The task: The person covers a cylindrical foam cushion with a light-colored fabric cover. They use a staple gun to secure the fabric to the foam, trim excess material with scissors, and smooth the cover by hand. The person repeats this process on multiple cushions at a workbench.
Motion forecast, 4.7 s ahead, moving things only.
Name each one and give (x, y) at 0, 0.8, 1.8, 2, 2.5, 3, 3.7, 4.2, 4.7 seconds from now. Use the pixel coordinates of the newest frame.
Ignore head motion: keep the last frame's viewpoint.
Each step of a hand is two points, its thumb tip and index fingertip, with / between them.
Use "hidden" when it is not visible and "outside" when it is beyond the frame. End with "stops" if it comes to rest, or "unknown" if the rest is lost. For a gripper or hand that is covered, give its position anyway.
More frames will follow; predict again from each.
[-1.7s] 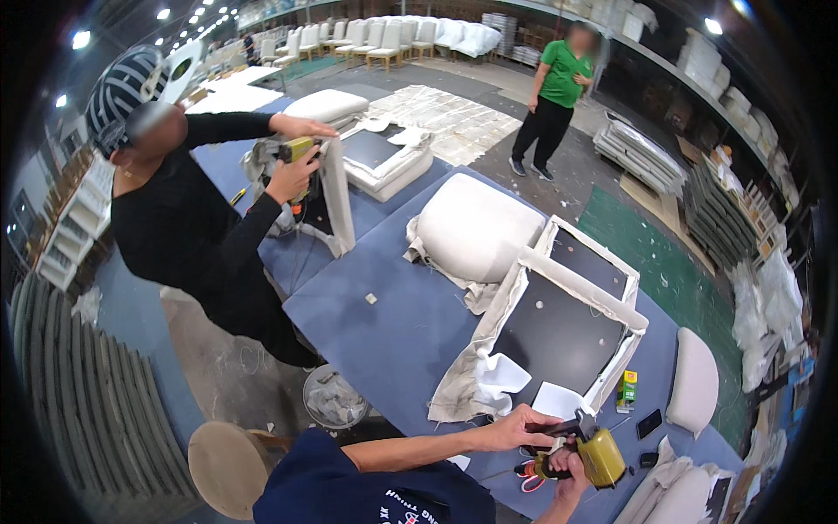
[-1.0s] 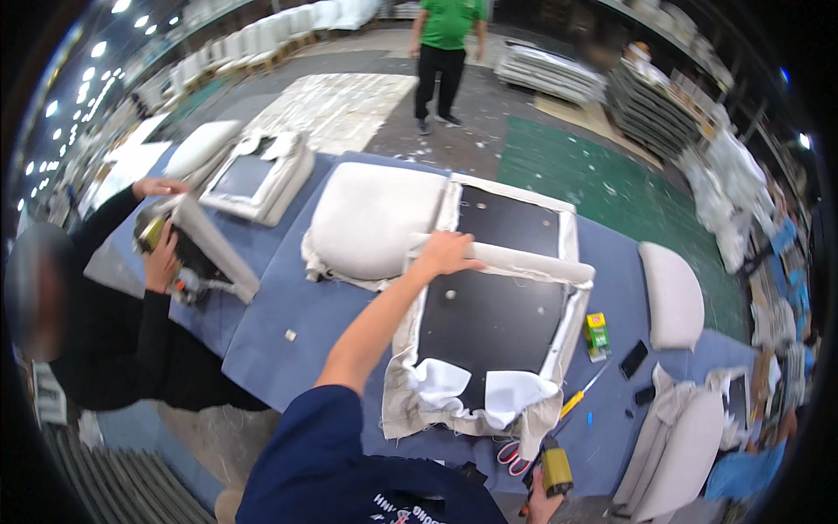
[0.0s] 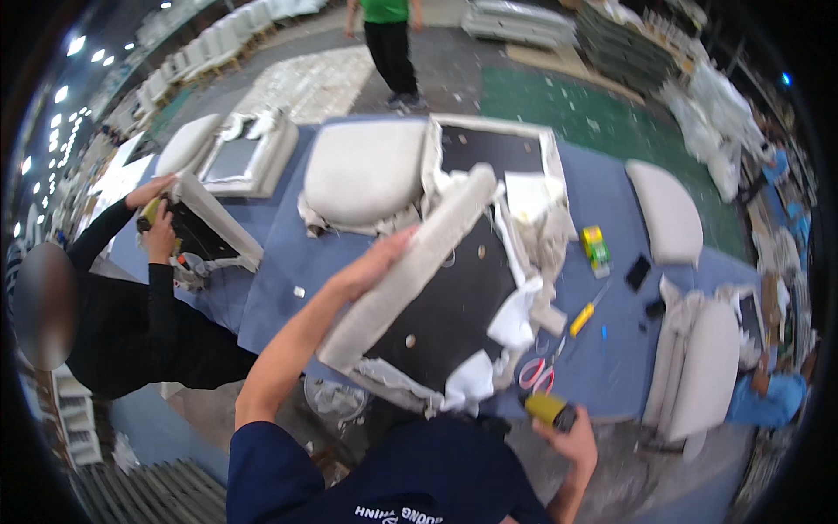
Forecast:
beige fabric-covered seat cushion with black backing: (439, 299) (461, 290) (474, 299) (454, 300) (428, 312) (440, 299) (424, 303) (427, 312) (421, 317)
yellow pneumatic staple gun: (549, 411) (495, 310) (483, 330) (478, 334) (473, 320) (460, 341) (441, 372) (426, 376) (408, 399)
left hand: (409, 233)/(420, 234) (446, 242)/(440, 234) (442, 304)/(472, 244) (425, 288)/(445, 248) (408, 287)/(403, 272) (406, 318)/(416, 269) (361, 305)/(377, 297) (369, 355)/(363, 311) (356, 376)/(367, 312)
right hand: (532, 427)/(549, 415) (478, 319)/(487, 312) (463, 343)/(474, 333) (459, 346)/(471, 337) (449, 333)/(463, 320) (434, 357)/(447, 342) (421, 392)/(435, 364) (411, 398)/(419, 375) (412, 424)/(414, 381)

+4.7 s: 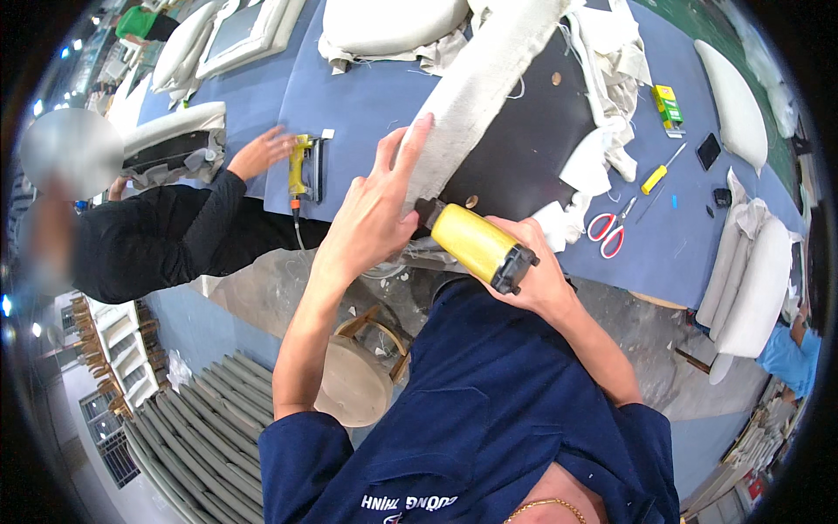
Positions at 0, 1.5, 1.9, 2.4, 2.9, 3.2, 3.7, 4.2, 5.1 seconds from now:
beige fabric-covered seat cushion with black backing: (498, 128) (492, 139) (481, 137) (486, 132) (541, 124) (672, 122) (746, 139) (714, 120) (685, 134)
yellow pneumatic staple gun: (475, 244) (477, 258) (465, 267) (454, 250) (568, 269) (665, 256) (663, 258) (655, 259) (655, 259)
yellow-handled screwdriver: (659, 173) (659, 173) (659, 173) (659, 173) (659, 173) (659, 173) (659, 173) (654, 174) (788, 149)
left hand: (408, 212)/(423, 120) (380, 161)/(387, 131) (374, 149)/(384, 128) (387, 150)/(397, 126) (442, 112)/(461, 89) (661, 241)/(663, 179) (738, 235)/(767, 216) (722, 184)/(745, 154) (709, 216)/(693, 117)
right hand: (479, 278)/(486, 218) (473, 293)/(469, 246) (463, 294)/(458, 249) (467, 284)/(464, 240) (551, 288)/(551, 244) (642, 272)/(651, 259) (650, 266)/(665, 252) (632, 180)/(639, 170) unknown

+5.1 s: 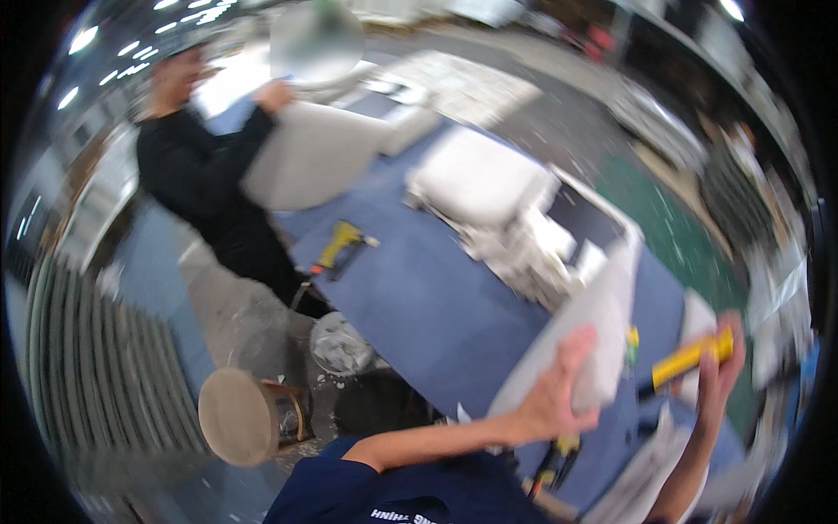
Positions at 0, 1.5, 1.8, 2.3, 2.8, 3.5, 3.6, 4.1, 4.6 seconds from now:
beige fabric-covered seat cushion with black backing: (583, 341) (621, 373) (619, 367) (623, 372) (604, 379) (607, 349) (622, 342) (639, 373) (622, 377)
yellow pneumatic staple gun: (555, 461) (555, 461) (555, 461) (557, 449) (628, 458) (609, 455) (607, 456) (610, 468) (583, 459)
yellow-handled screwdriver: (687, 359) (655, 388) (569, 398) (582, 407) stops
left hand: (589, 400)/(586, 329) (592, 384)/(611, 360) (575, 372)/(614, 346) (572, 386)/(619, 356) (582, 391)/(639, 375) (583, 386)/(635, 381) (578, 388)/(632, 382) (577, 404)/(651, 390) (589, 386)/(599, 369)
right hand: (718, 345)/(733, 309) (644, 383)/(642, 381) (555, 399)/(565, 397) (535, 442)/(562, 440) (593, 467)/(614, 453) (590, 468)/(615, 440) (586, 468)/(610, 442) (574, 462)/(598, 444) (564, 449)/(573, 449)

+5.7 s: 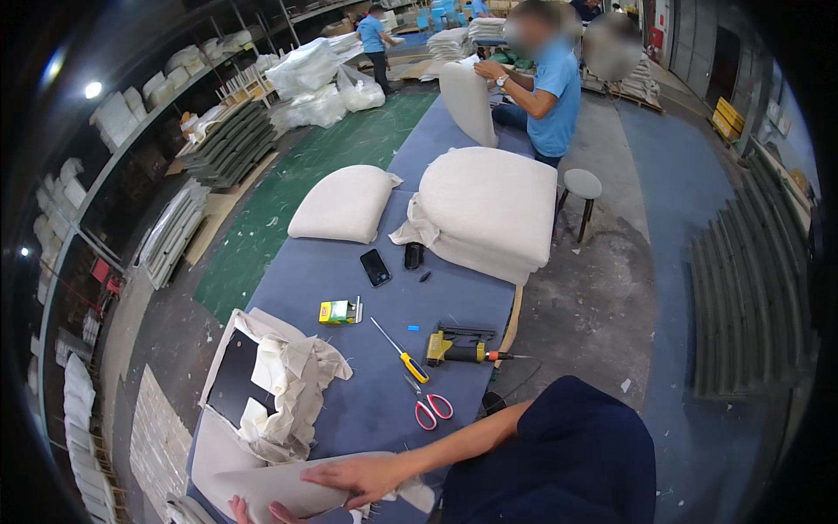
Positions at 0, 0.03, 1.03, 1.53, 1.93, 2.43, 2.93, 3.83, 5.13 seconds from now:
beige fabric-covered seat cushion with black backing: (308, 487) (306, 486) (281, 459) (266, 462) (281, 476) (280, 515) (286, 496) (337, 429) (317, 514)
yellow pneumatic staple gun: (458, 346) (458, 346) (458, 346) (458, 346) (458, 346) (425, 368) (428, 398) (449, 443) (420, 341)
left hand: (280, 494)/(245, 491) (272, 500)/(243, 498) outside outside/(267, 512) outside/(274, 521) outside/(253, 492) (351, 513)/(275, 480) (403, 461)/(358, 435) outside
right hand: (352, 504)/(307, 468) (355, 514)/(306, 477) outside outside/(263, 506) (426, 372)/(416, 345) (414, 363)/(417, 354) (411, 398)/(414, 393) (426, 460)/(418, 445) (429, 357)/(437, 339)

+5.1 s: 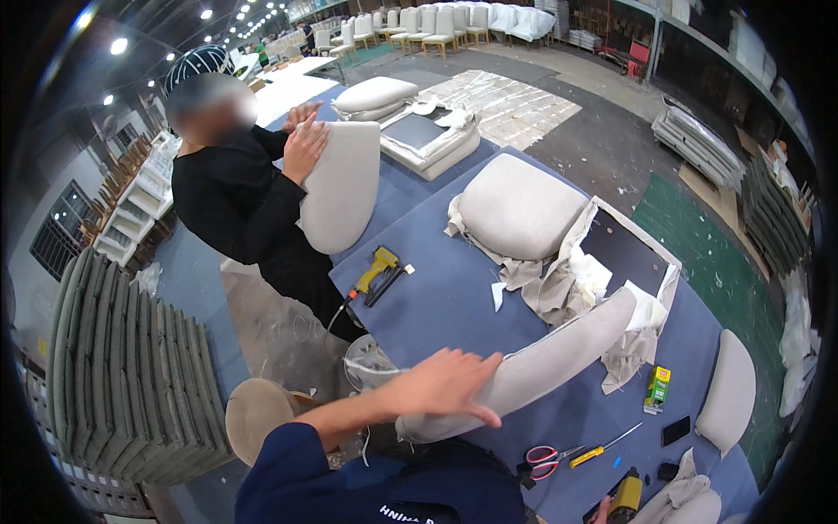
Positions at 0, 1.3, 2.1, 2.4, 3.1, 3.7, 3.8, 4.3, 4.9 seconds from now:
beige fabric-covered seat cushion with black backing: (524, 373) (545, 403) (566, 405) (558, 404) (542, 387) (530, 378) (524, 383) (482, 362) (461, 367)
yellow pneumatic staple gun: (623, 498) (694, 427) (671, 399) (674, 415) (627, 476) (612, 478) (610, 479) (600, 480) (600, 480)
left hand: (499, 418)/(483, 370) (632, 381)/(662, 342) (621, 387)/(663, 343) (615, 395)/(663, 346) (531, 428)/(551, 363) (513, 416)/(514, 365) (502, 422)/(504, 372) (359, 363)/(381, 362) (403, 366)/(407, 361)
right hand: (606, 501)/(614, 509) (675, 449)/(672, 455) (644, 435)/(655, 414) (647, 455)/(658, 433) (614, 480)/(628, 472) (632, 400)/(632, 388) (655, 378)/(644, 360) (585, 354)/(569, 355) (519, 395)/(543, 380)

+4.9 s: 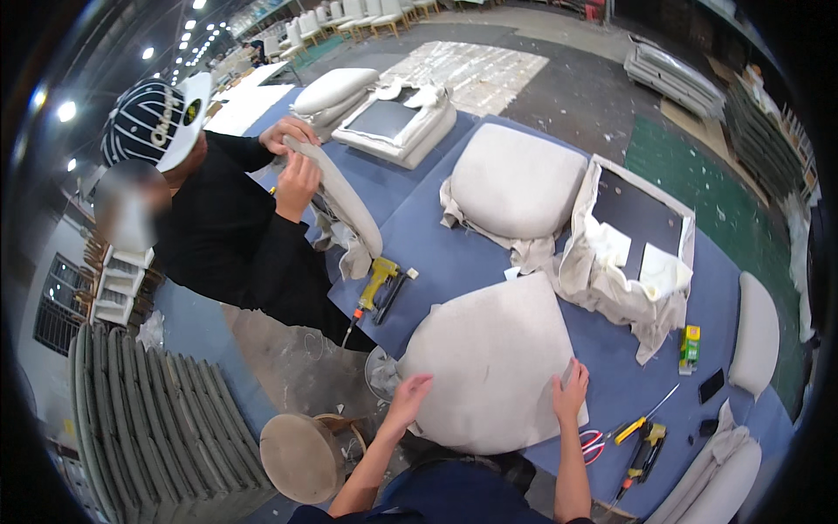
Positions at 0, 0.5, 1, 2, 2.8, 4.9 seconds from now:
right hand: (553, 382)/(575, 361) (574, 349)/(571, 354) (543, 390)/(561, 370) (564, 392)/(587, 378) (545, 356)/(574, 345) (661, 360)/(664, 353)

